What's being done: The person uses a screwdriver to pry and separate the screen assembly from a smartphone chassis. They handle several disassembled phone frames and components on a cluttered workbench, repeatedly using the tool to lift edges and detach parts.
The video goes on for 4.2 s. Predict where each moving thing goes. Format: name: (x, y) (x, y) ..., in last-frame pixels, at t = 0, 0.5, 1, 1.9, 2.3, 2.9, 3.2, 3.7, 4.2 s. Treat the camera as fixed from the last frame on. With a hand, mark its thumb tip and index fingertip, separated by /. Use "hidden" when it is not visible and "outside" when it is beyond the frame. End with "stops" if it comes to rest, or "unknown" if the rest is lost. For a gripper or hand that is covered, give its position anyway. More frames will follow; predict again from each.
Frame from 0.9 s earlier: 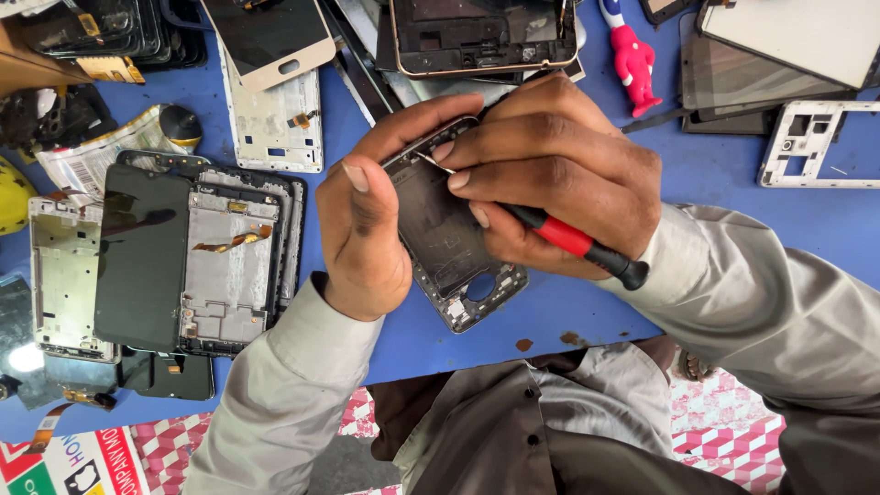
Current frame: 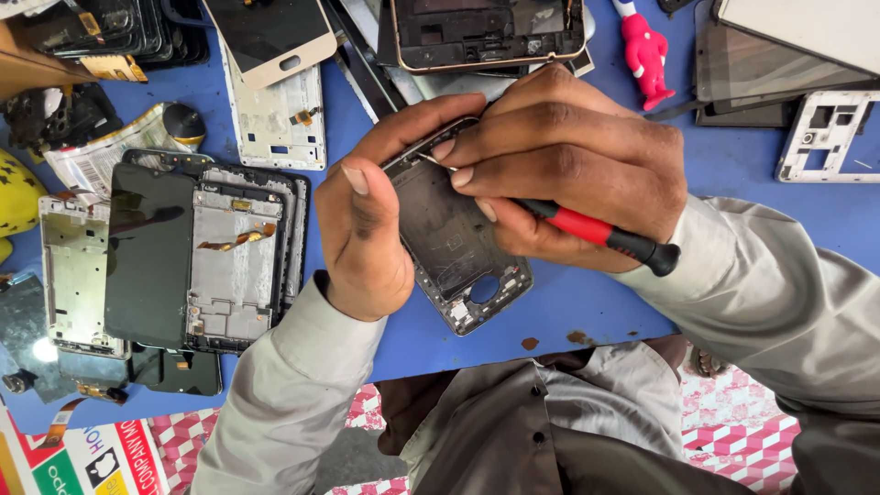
left hand: (343, 181)/(461, 111) (340, 180)/(461, 118) (338, 177)/(462, 111) (330, 172)/(459, 113) (327, 173)/(460, 115) (327, 181)/(460, 112) (325, 176)/(459, 115) stops

